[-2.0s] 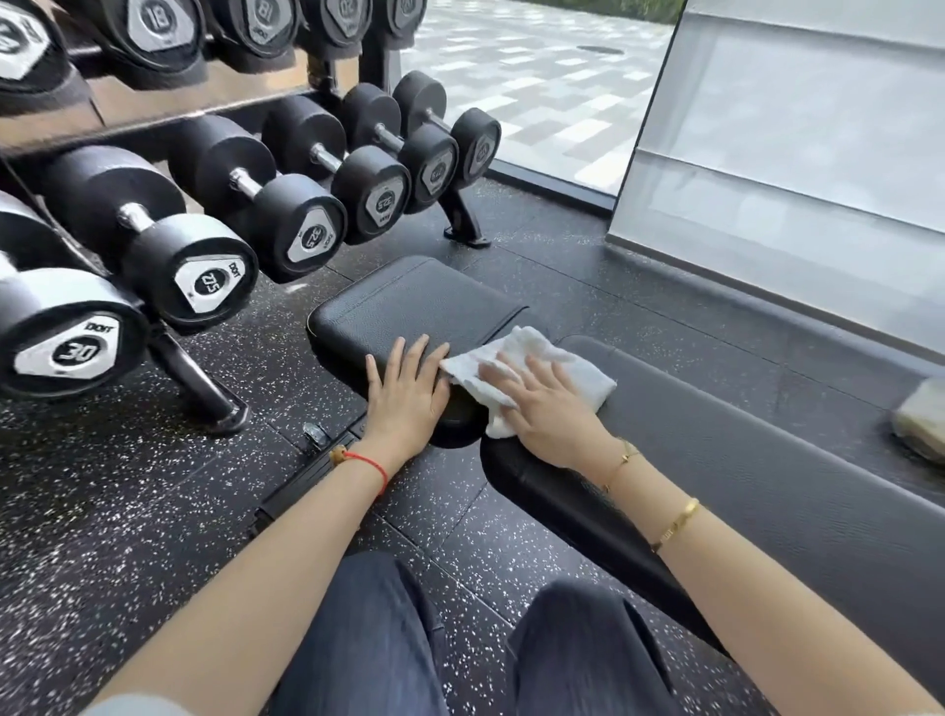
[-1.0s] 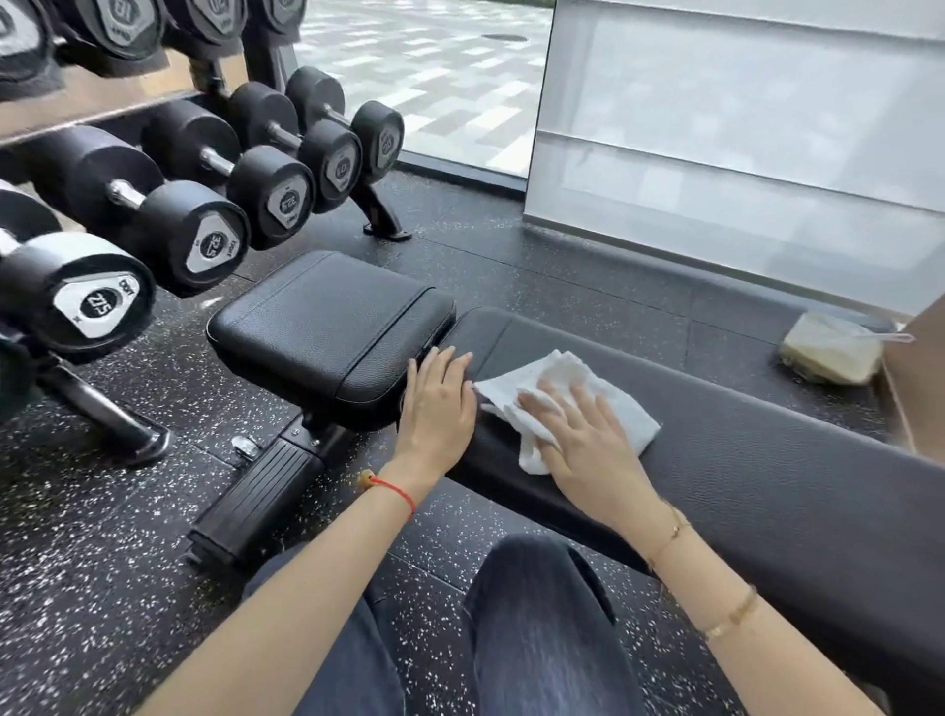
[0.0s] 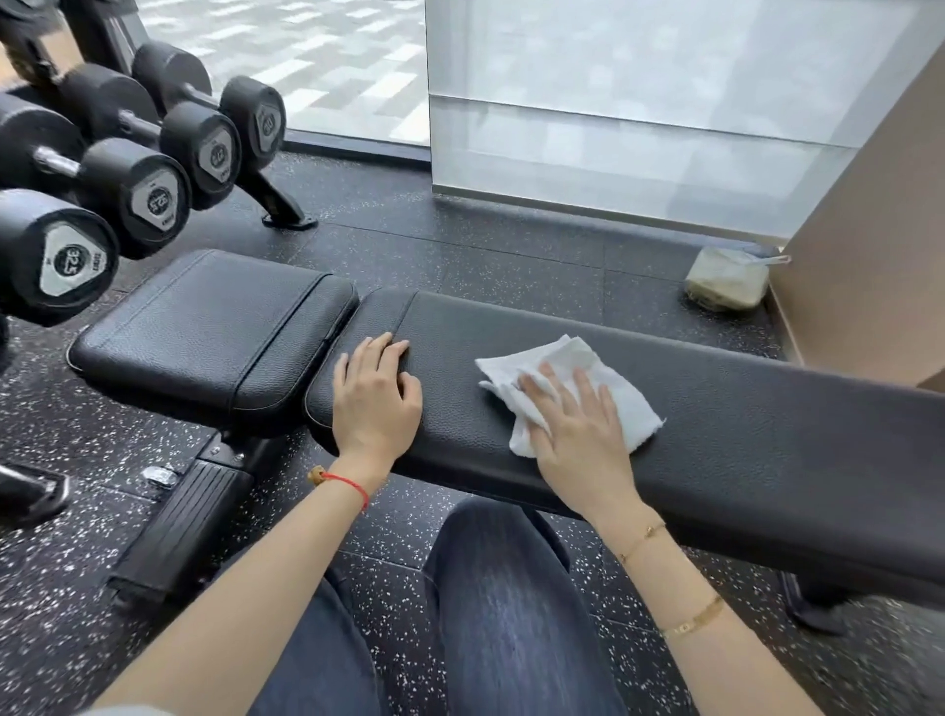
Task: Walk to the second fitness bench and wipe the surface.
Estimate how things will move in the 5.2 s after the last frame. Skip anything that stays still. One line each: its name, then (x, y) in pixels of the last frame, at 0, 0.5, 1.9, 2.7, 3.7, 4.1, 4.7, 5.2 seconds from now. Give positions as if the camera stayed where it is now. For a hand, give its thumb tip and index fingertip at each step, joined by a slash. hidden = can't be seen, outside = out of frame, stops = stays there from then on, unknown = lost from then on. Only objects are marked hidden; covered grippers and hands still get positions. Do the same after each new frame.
white towel: (569, 394) (600, 413) outside (783, 384) (545, 366) (385, 327) (311, 345) (284, 316)
left hand: (403, 373)/(400, 344) (435, 379)/(433, 341) (630, 418)/(629, 386) (548, 396)/(552, 371) (433, 371)/(439, 352) (228, 363)/(212, 330) (210, 365)/(192, 333) (182, 365)/(159, 333)
right hand: (538, 422)/(527, 379) (566, 439)/(560, 390) (888, 444)/(901, 412) (736, 382)/(742, 349) (514, 384)/(506, 343) (360, 351)/(348, 314) (307, 372)/(274, 338) (275, 340)/(245, 308)

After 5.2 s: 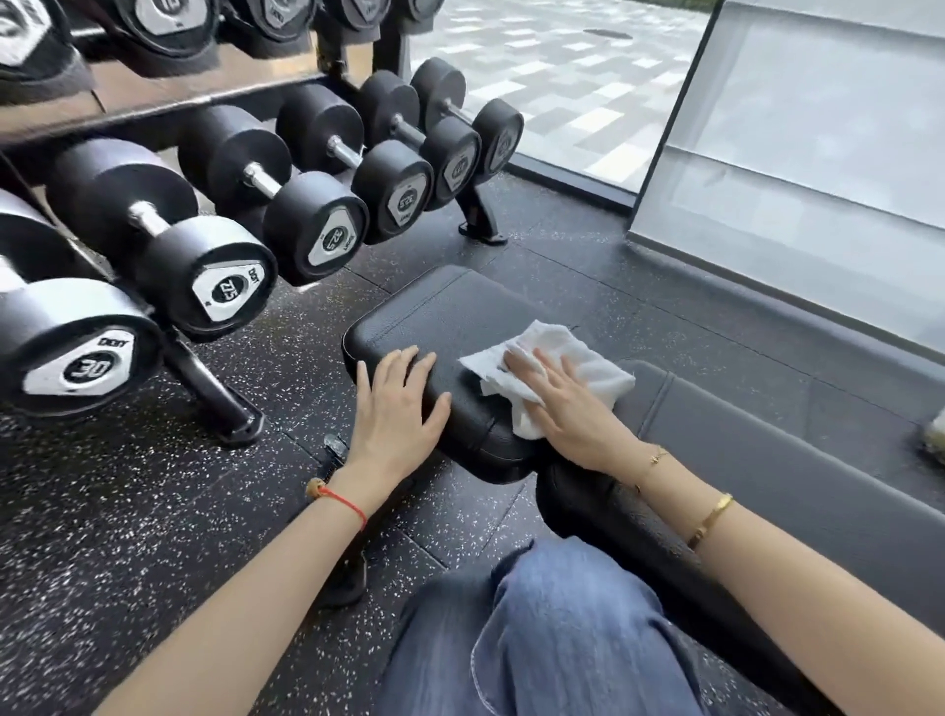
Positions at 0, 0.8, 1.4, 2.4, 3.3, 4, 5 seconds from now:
white towel: (546, 375) (510, 293) (493, 338) (625, 392) (810, 492) (840, 512) (867, 527)
left hand: (443, 393)/(428, 353) (423, 372)/(391, 334) (423, 372)/(390, 335) (517, 407)/(514, 366) (610, 445)/(613, 402) (653, 469)/(651, 425) (699, 477)/(697, 440)
right hand: (530, 396)/(511, 354) (483, 301)/(474, 271) (480, 362)/(454, 329) (605, 413)/(588, 377) (784, 514)/(768, 451) (793, 517)/(796, 464) (801, 517)/(818, 476)

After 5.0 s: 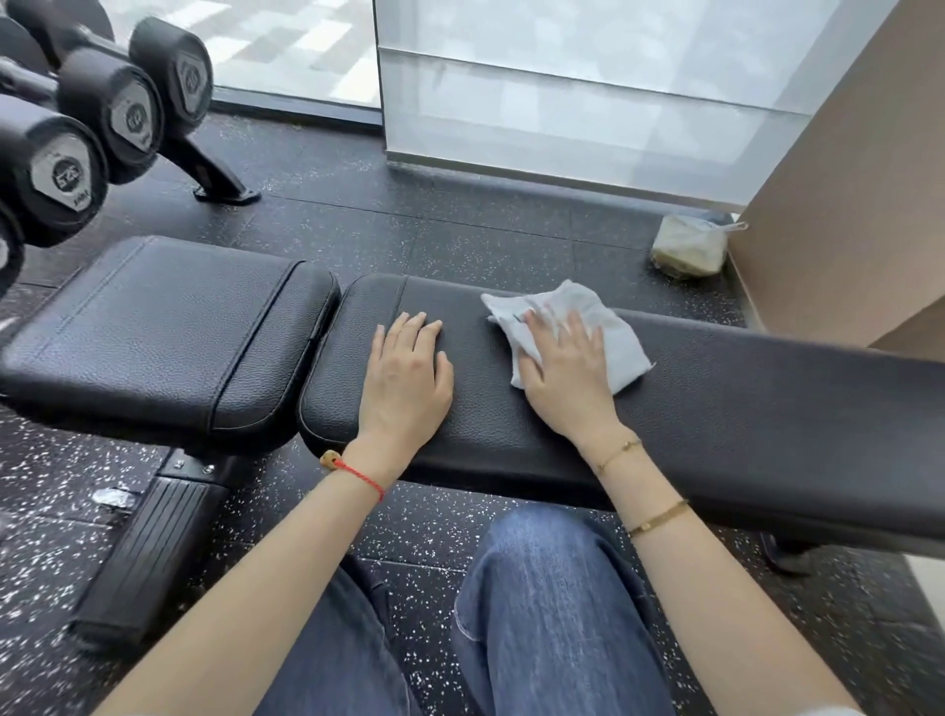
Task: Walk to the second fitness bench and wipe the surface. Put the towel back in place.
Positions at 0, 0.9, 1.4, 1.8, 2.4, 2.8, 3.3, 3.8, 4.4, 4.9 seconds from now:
white towel: (567, 337) (538, 370) (544, 345) (696, 81) hidden hidden hidden hidden hidden hidden
left hand: (437, 353)/(431, 321) (433, 362)/(431, 330) (425, 351)/(428, 328) outside unknown
right hand: (523, 350)/(531, 312) (564, 360)/(587, 341) (561, 319)/(578, 327) (738, 22)/(697, 69) unknown

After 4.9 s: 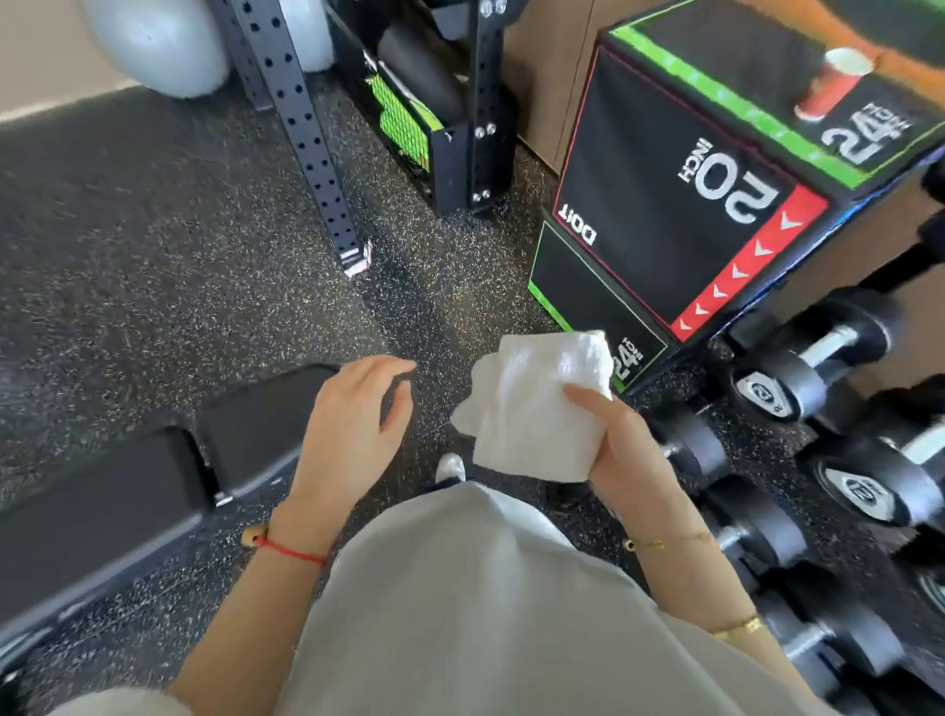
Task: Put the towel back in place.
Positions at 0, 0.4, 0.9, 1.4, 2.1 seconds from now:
white towel: (537, 404) (533, 226) (593, 105) (677, 5) (686, 50)
left hand: (399, 389)/(407, 370) (423, 212)/(431, 205) (516, 74)/(521, 76) outside (647, 4)/(655, 7)
right hand: (565, 384)/(548, 371) (558, 207)/(549, 208) (615, 90)/(607, 92) outside (708, 50)/(711, 54)

